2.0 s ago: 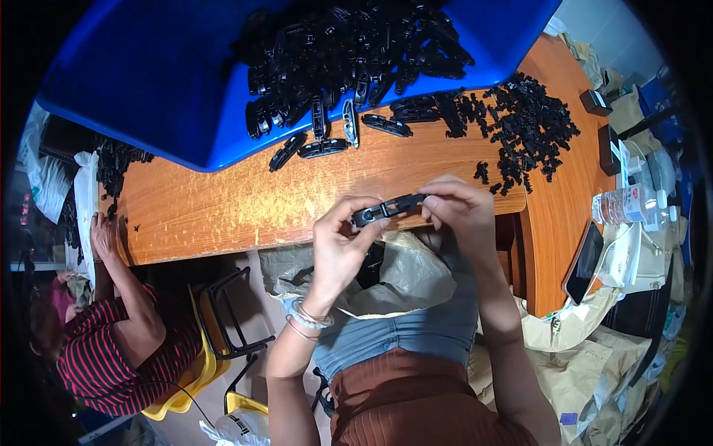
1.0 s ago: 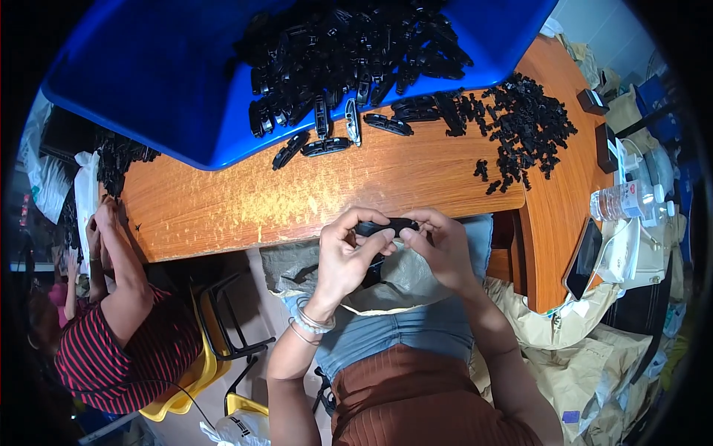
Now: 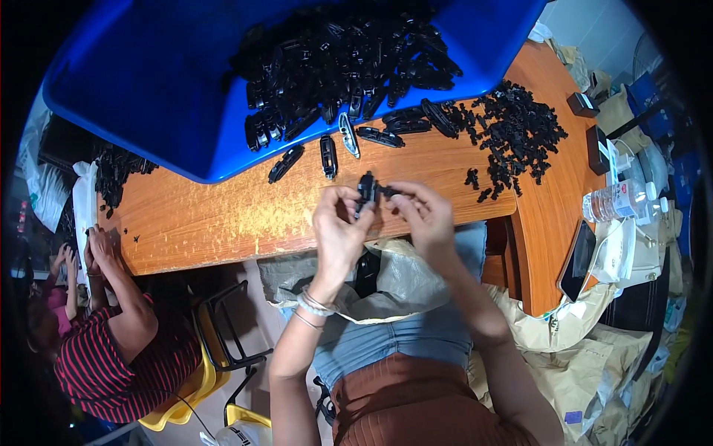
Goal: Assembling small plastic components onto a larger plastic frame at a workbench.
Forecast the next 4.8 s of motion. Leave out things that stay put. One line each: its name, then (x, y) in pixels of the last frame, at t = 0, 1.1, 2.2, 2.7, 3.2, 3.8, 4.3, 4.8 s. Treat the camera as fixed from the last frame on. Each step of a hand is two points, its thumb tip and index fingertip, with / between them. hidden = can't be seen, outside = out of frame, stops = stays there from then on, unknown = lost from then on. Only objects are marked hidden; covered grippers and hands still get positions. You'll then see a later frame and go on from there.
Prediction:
black oblong plastic frame: (365, 194) (375, 226) hidden hidden hidden hidden hidden hidden
black oblong plastic frame: (329, 156) (329, 156) (322, 154) (375, 219) (388, 238) (386, 249) (379, 249) hidden
black oblong plastic frame: (285, 164) (285, 164) (285, 164) (285, 164) (285, 164) (285, 164) (285, 164) (300, 165)
small black plastic clip: (388, 192) (385, 220) hidden hidden hidden hidden hidden hidden
small black plastic clip: (472, 178) (472, 178) (466, 174) (424, 193) (389, 222) (394, 249) hidden hidden
left hand: (371, 206)/(358, 198) (383, 233)/(380, 211) (323, 169)/(318, 159) (380, 226)/(376, 208) (376, 246)/(378, 227) (389, 258)/(380, 240) (377, 250)/(378, 235) (298, 173)/(288, 165)
right hand: (396, 200)/(391, 188) (400, 216)/(400, 213) (469, 182)/(475, 178) (436, 194)/(441, 190) (407, 233)/(403, 224) (416, 253)/(407, 245) (395, 257)/(388, 242) (461, 166)/(462, 163)

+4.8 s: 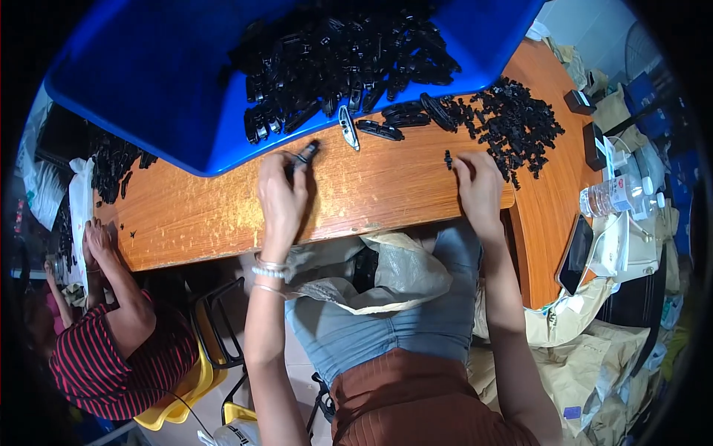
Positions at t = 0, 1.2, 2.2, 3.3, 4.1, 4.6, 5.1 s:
black oblong plastic frame: (301, 157) (379, 228) hidden hidden hidden hidden hidden
black oblong plastic frame: (349, 128) (349, 128) (340, 126) (335, 145) (335, 145) (335, 145) (330, 158)
black oblong plastic frame: (380, 130) (380, 130) (382, 144) (376, 213) (373, 230) (382, 257) hidden
small black plastic clip: (449, 161) (393, 223) hidden hidden hidden hidden hidden
left hand: (299, 166)/(288, 157) (380, 234)/(378, 223) (372, 152)/(377, 138) (382, 221)/(375, 203) (382, 237)/(382, 220) (361, 206)/(363, 199) (346, 171)/(336, 159)
right hand: (461, 160)/(462, 157) (400, 235)/(395, 214) (447, 116)/(451, 111) (414, 204)/(403, 191) (400, 231)/(392, 216) (404, 240)/(396, 232) (422, 153)/(420, 142)

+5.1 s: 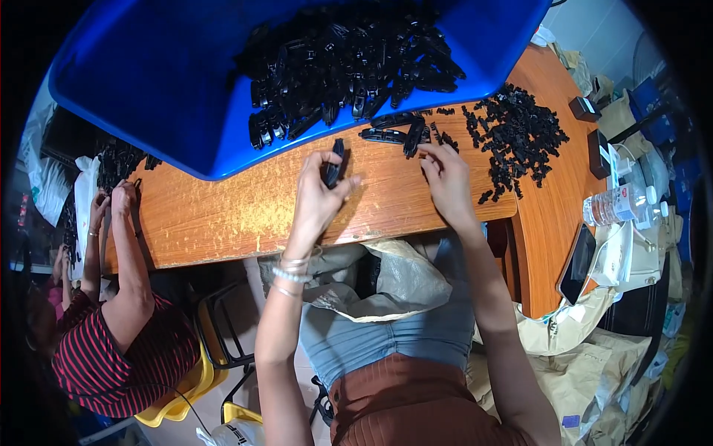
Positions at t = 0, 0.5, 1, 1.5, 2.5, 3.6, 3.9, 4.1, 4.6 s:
black oblong plastic frame: (334, 164) (389, 223) (392, 232) hidden hidden hidden hidden hidden hidden
black oblong plastic frame: (414, 136) (414, 136) (414, 136) (414, 136) (403, 215) (390, 244) (387, 244) (387, 241) (391, 253)
small black plastic clip: (423, 157) (403, 219) hidden hidden hidden hidden hidden hidden hidden
small black plastic clip: hidden hidden hidden hidden (408, 209) (396, 241) (398, 241) (402, 237) (398, 248)
left hand: (351, 177)/(341, 164) (388, 234)/(390, 212) (390, 238)/(391, 220) (411, 163)/(404, 138) (390, 224)/(397, 202) (400, 257)/(396, 231) (396, 251)/(394, 231) (394, 248)/(392, 227) (406, 260)/(402, 242)
right hand: (427, 160)/(425, 149) (420, 221)/(413, 210) (409, 235)/(406, 217) (439, 180)/(441, 177) (424, 214)/(422, 207) (418, 244)/(411, 237) (417, 245)/(410, 240) (421, 244)/(415, 236) (418, 249)/(413, 240)

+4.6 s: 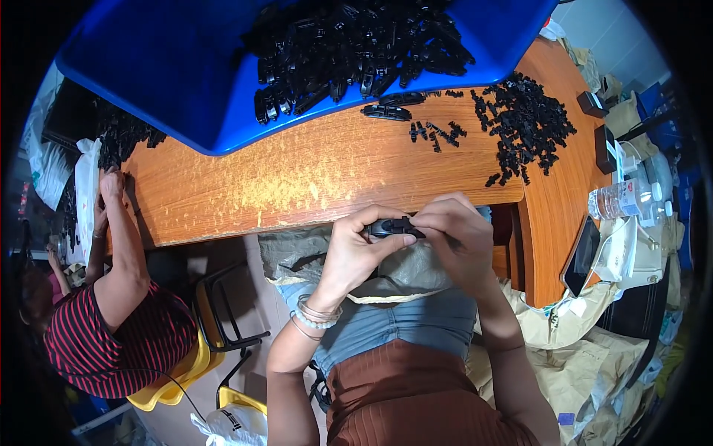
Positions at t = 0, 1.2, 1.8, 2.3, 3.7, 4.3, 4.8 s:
black oblong plastic frame: (387, 113) (392, 114) (380, 149) (379, 161) (386, 189) hidden hidden
left hand: (410, 238)/(407, 220) (383, 120)/(381, 107) (383, 159)/(376, 149) (383, 170)/(376, 159) (397, 203)/(395, 183) (392, 163)/(393, 161) (393, 120)/(384, 108)
right hand: (423, 227)/(418, 217) (441, 125)/(441, 123) (446, 128)/(447, 120) (445, 129)/(441, 111) (416, 196)/(409, 186) (421, 210)/(413, 203) (442, 121)/(444, 118)

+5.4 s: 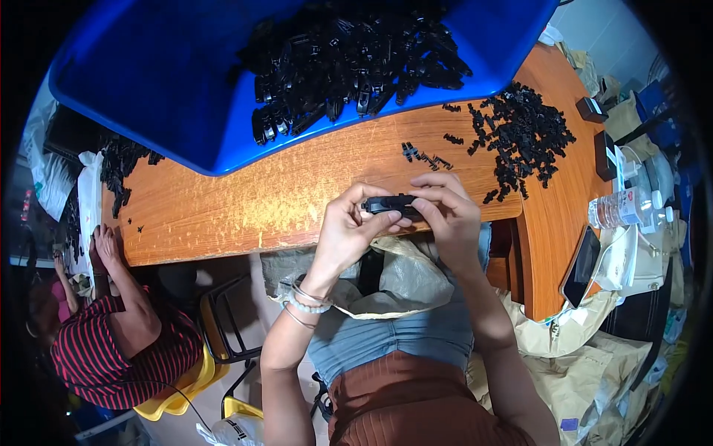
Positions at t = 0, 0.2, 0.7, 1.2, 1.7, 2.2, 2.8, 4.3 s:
black oblong plastic frame: (392, 205) (387, 207) (379, 249) hidden hidden hidden hidden hidden
black oblong plastic frame: hidden hidden hidden (361, 113) (372, 184) (396, 216) (391, 222) hidden
black oblong plastic frame: hidden hidden hidden hidden (387, 133) (387, 133) (387, 133) (389, 205)
small black plastic clip: hidden hidden hidden (407, 153) (414, 151) (405, 193) (404, 217) hidden
small black plastic clip: hidden hidden hidden hidden hidden (405, 153) (405, 153) (399, 201)
left hand: (393, 212)/(391, 195) (391, 214)/(389, 198) (381, 191)/(379, 183) (363, 111)/(348, 113) (371, 193)/(365, 179) (391, 219)/(387, 196) (392, 229)/(391, 213) (394, 218)/(390, 196)
right hand: (416, 203)/(411, 195) (419, 205)/(415, 194) (405, 240)/(399, 229) (410, 139)/(410, 135) (424, 149)/(416, 138) (419, 199)/(414, 188) (417, 223)/(415, 209) (416, 204)/(410, 194)

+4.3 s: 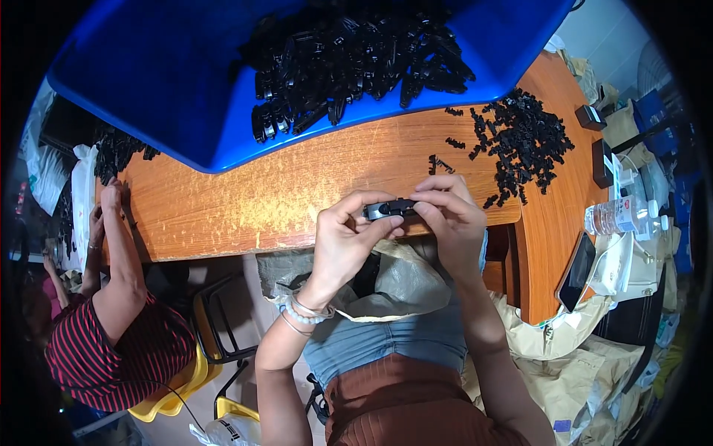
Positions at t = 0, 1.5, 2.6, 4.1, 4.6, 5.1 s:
black oblong plastic frame: hidden (351, 135) (354, 139) (392, 236) hidden hidden
small black plastic clip: (446, 166) (417, 190) hidden hidden hidden hidden
small black plastic clip: (432, 164) (432, 164) (428, 163) (406, 231) hidden hidden
left hand: (396, 222)/(392, 200) (391, 200)/(387, 182) (347, 148)/(344, 134) (392, 242)/(392, 227) (287, 148)/(284, 136) (254, 44)/(249, 52)
right hand: (418, 208)/(412, 198) (430, 199)/(430, 192) (433, 168)/(438, 163) (409, 248)/(405, 223) (408, 203)/(399, 199) (314, 172)/(300, 152)

